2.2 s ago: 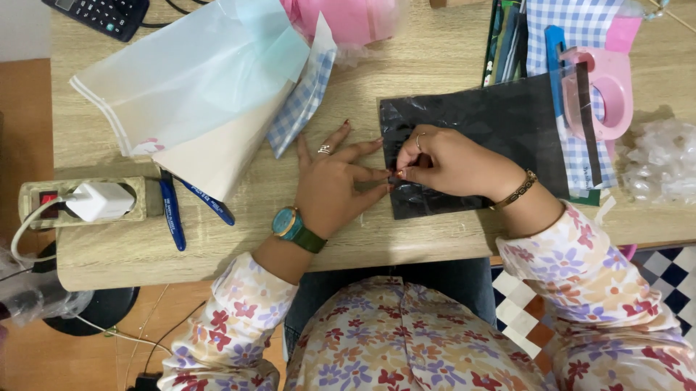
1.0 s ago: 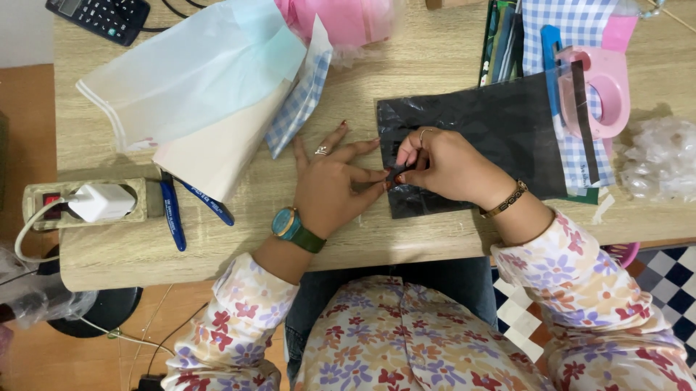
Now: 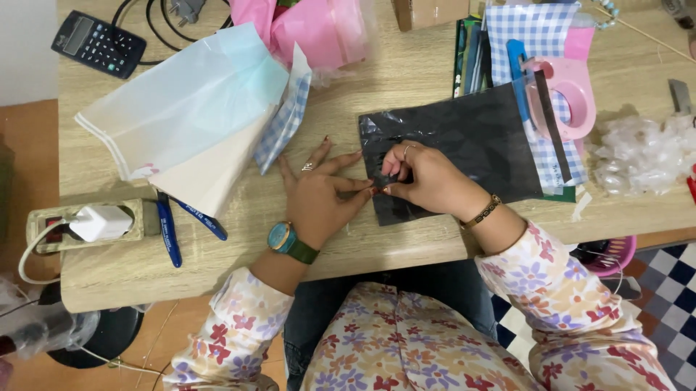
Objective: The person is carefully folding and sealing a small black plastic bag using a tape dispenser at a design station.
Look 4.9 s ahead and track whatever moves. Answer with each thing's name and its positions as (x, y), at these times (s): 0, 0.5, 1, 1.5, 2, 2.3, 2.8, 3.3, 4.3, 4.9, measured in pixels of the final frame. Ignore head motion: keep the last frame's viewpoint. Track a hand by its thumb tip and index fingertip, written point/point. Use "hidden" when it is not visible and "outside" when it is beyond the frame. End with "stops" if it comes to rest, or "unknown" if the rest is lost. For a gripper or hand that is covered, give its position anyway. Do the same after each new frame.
right hand: (389, 192)/(387, 175) (391, 190)/(389, 176) (385, 191)/(384, 186) (387, 187)/(387, 184) (389, 184)/(384, 166) (389, 188)/(386, 160) (387, 190)/(388, 157) (388, 193)/(385, 157) (387, 189)/(384, 184) (390, 184)/(385, 162)

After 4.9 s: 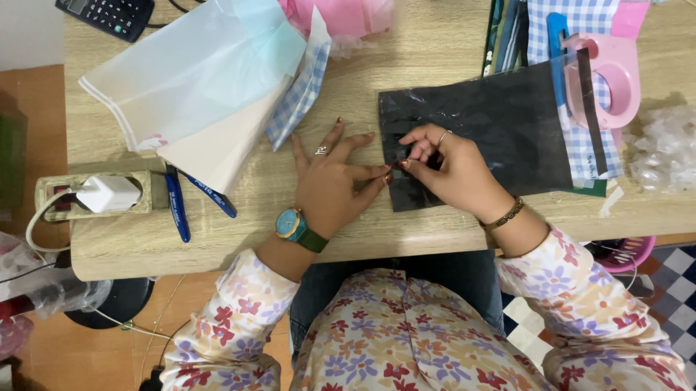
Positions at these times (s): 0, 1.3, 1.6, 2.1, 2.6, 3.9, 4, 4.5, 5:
black plastic bag: (480, 134) (482, 137) (485, 142) (492, 134) (482, 150) (489, 155) (485, 157) (499, 200) (463, 220)
left hand: (384, 179)/(388, 170) (389, 197)/(374, 149) (408, 170)/(387, 169) (409, 154)/(401, 155) (396, 151)/(394, 150) (418, 140)/(375, 108) (410, 139)/(367, 109) (440, 162)/(414, 118) (438, 156)/(397, 118)
right hand: (407, 167)/(403, 144) (406, 153)/(406, 143) (424, 139)/(421, 129) (423, 159)/(431, 139) (421, 164)/(426, 143) (450, 158)/(461, 116) (444, 160)/(455, 118) (449, 161)/(450, 73) (446, 161)/(428, 85)

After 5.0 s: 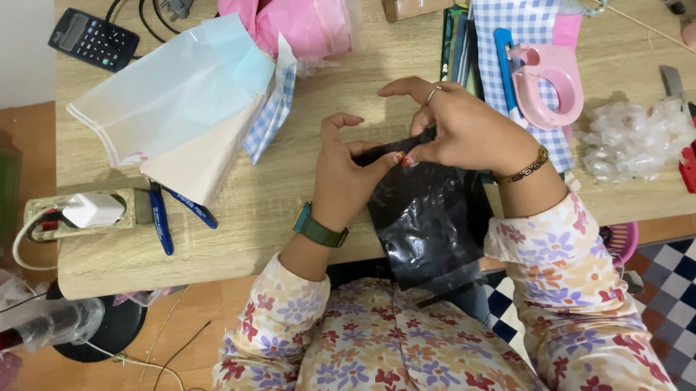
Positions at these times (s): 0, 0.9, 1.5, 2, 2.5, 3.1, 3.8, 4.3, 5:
black plastic bag: (426, 214) (426, 221) (426, 217) (423, 215) (419, 216) (415, 218) (418, 212) (409, 217) (407, 213)
left hand: (398, 157)/(359, 125) (411, 169)/(373, 140) (402, 163)/(365, 135) (392, 154)/(360, 139) (388, 154)/(352, 139) (397, 153)/(363, 143) (391, 141)/(361, 136) (373, 169)/(385, 138) (382, 169)/(391, 135)
right hand: (407, 161)/(382, 94) (411, 163)/(394, 97) (409, 159)/(407, 137) (409, 150)/(409, 143) (408, 150)/(410, 142) (412, 147)/(412, 145) (410, 136)/(413, 140) (402, 156)/(396, 132) (401, 155)/(387, 141)

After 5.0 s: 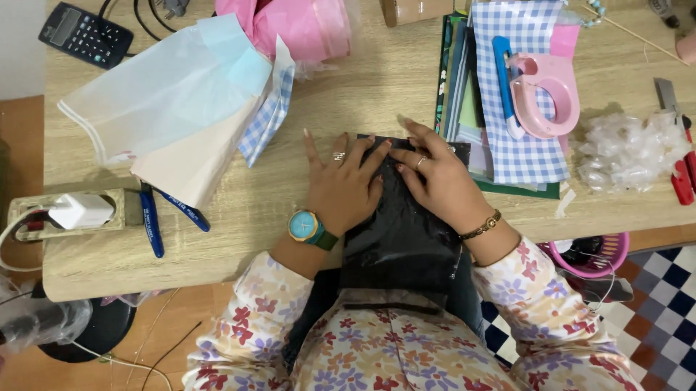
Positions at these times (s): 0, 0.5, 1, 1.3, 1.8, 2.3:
right hand: (398, 162)/(384, 147) (396, 164)/(384, 150) (408, 155)/(396, 141) (420, 147)/(427, 106) (407, 167)/(408, 135) (450, 156)/(466, 106)

